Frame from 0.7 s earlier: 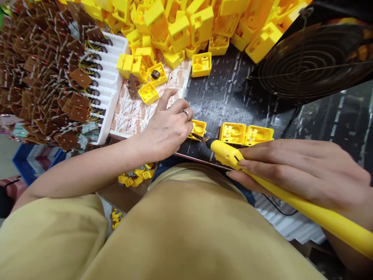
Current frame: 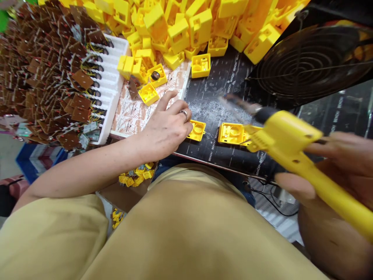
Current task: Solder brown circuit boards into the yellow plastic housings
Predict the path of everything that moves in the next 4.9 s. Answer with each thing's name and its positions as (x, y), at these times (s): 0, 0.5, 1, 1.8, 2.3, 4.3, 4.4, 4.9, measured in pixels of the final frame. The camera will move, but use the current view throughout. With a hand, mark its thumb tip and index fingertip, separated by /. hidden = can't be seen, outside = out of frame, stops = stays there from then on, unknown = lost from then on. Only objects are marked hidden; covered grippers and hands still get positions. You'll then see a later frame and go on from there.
yellow soldering gun: (288, 144) (290, 123) (243, 116) (267, 116) (254, 147) hidden (253, 150) (239, 155)
yellow plastic housing: (232, 134) (232, 134) (213, 130) (198, 127) (198, 126) (198, 126) (197, 126) (200, 125)
yellow plastic housing: (251, 138) (248, 139) (227, 133) (217, 131) stops
brown circuit board with wires: (134, 89) (134, 89) (135, 88) (137, 86) (140, 92) (142, 93) hidden hidden
left hand: (187, 126)/(189, 131) (190, 144)/(197, 133) (135, 99)/(138, 97) (183, 126)/(183, 131) (190, 119)/(189, 121) (187, 121)/(190, 124) (186, 123)/(186, 127) (187, 123)/(186, 128)
right hand: (266, 166)/(286, 143) (256, 141)/(252, 128) (217, 139)/(218, 129) (224, 139)/(226, 134) (259, 162)/(267, 141) unknown

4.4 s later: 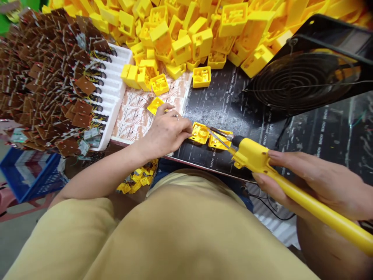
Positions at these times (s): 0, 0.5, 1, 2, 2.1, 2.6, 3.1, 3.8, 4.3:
yellow soldering gun: (255, 158) (242, 162) (236, 161) (273, 136) (257, 122) (250, 128) (254, 165) (238, 161) (248, 159)
yellow plastic housing: (199, 134) (202, 133) (202, 133) (200, 134) (200, 134) (186, 133) hidden hidden hidden
yellow plastic housing: (220, 140) (220, 140) (220, 140) (220, 140) (220, 140) (220, 140) (200, 138) stops
left hand: (189, 130)/(188, 134) (189, 131)/(188, 135) (190, 128)/(187, 135) (152, 100)/(146, 103) (152, 93)/(150, 96) (187, 126)/(187, 128) (190, 128)/(188, 130) (192, 129)/(190, 131) (193, 128)/(189, 133)
right hand: (257, 174)/(261, 156) (244, 177)/(253, 178) (238, 177)/(249, 176) (238, 155)/(237, 146) (230, 154)/(235, 138) (216, 153)/(221, 144) (247, 179)/(255, 168) (242, 177)/(247, 181) (252, 175)/(251, 171)

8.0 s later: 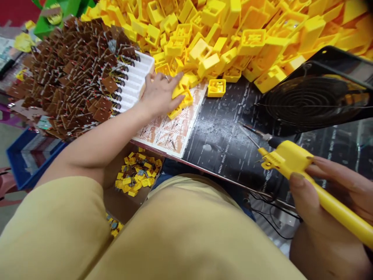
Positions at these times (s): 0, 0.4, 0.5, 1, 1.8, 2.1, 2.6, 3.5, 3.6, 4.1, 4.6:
yellow soldering gun: hidden (302, 143) (273, 140) (263, 144) (273, 149) (273, 146) (247, 103) (257, 113) (254, 115) (259, 116) (248, 118)
yellow plastic housing: hidden (217, 144) (217, 144) (236, 155) (239, 158) (229, 156) stops
yellow plastic housing: hidden (235, 123) (235, 123) (235, 123) (235, 123) (235, 123) (229, 130) (236, 134) (234, 135) (234, 135) (230, 134)
yellow plastic housing: hidden (212, 126) (203, 115) (206, 128) (213, 149) stops
yellow plastic housing: hidden hidden hidden (187, 124) (187, 124) (191, 122) (198, 120) (212, 128) stops
yellow plastic housing: (185, 98) (176, 99) (176, 99) (176, 99) (176, 99) (176, 99) (176, 99) (185, 127) (191, 138) (198, 145) (198, 145)
yellow plastic housing: (174, 112) (174, 112) (174, 112) (174, 112) (174, 112) (174, 112) (174, 112) (174, 112) (174, 112) (156, 109) (191, 114)
left hand: (188, 96)/(183, 75) (215, 131)/(226, 118) (209, 120)/(216, 104) (226, 144)/(213, 136) (202, 154)/(226, 142) (198, 146)/(209, 121) (197, 128)/(211, 118) (182, 126)/(183, 120) (182, 131)/(184, 122) (156, 117)/(163, 110) (190, 113)/(194, 102)

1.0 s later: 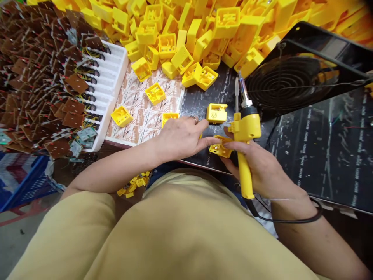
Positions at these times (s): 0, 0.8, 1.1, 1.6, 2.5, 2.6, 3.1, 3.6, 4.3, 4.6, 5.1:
yellow soldering gun: (245, 132) (254, 136) (254, 133) (227, 91) (237, 101) (234, 104) (239, 104) (229, 107) (243, 121) (247, 116) (240, 111)
yellow plastic housing: (217, 114) (217, 114) (217, 114) (212, 121) (220, 125) (217, 126) (217, 126) (214, 125) (223, 128) stops
yellow plastic housing: (188, 123) (196, 143) stops
yellow plastic housing: (170, 120) (170, 120) (174, 118) (181, 114) (206, 125) stops
yellow plastic housing: (155, 94) (155, 94) (155, 94) (155, 94) (168, 123) (175, 135) (183, 141) stops
yellow plastic housing: (121, 117) (121, 117) (121, 117) (121, 117) (121, 117) (121, 117) (135, 107) (173, 108) (192, 123) (186, 122) (186, 122)
left hand: (210, 136)/(198, 129) (188, 149)/(210, 134) (184, 142)/(191, 115) (180, 123)/(194, 111) (165, 123)/(167, 115) (166, 128)/(168, 118) (137, 116)/(143, 107) (173, 108)/(175, 95) (197, 153)/(204, 119) (87, 88)/(72, 72) (97, 81)/(79, 58)
right hand: (224, 158)/(223, 149) (221, 160)/(227, 145) (218, 166)/(225, 148) (207, 123)/(207, 109) (216, 134)/(217, 120) (215, 135)/(216, 121) (215, 135)/(219, 120) (213, 135)/(211, 122) (219, 159)/(220, 133) (215, 155)/(221, 125) (209, 148)/(218, 121)

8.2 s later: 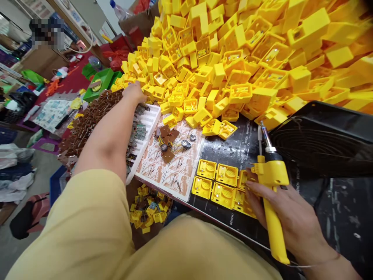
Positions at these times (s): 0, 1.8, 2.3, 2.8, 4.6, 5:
yellow soldering gun: (271, 177) (266, 177) (267, 181) (259, 186) hidden (259, 234)
brown circuit board with wires: hidden hidden (145, 91) (219, 182) hidden hidden
right hand: (248, 190)/(246, 185) (245, 187)/(243, 186) (246, 192)/(242, 189) (206, 203)/(224, 195) unknown

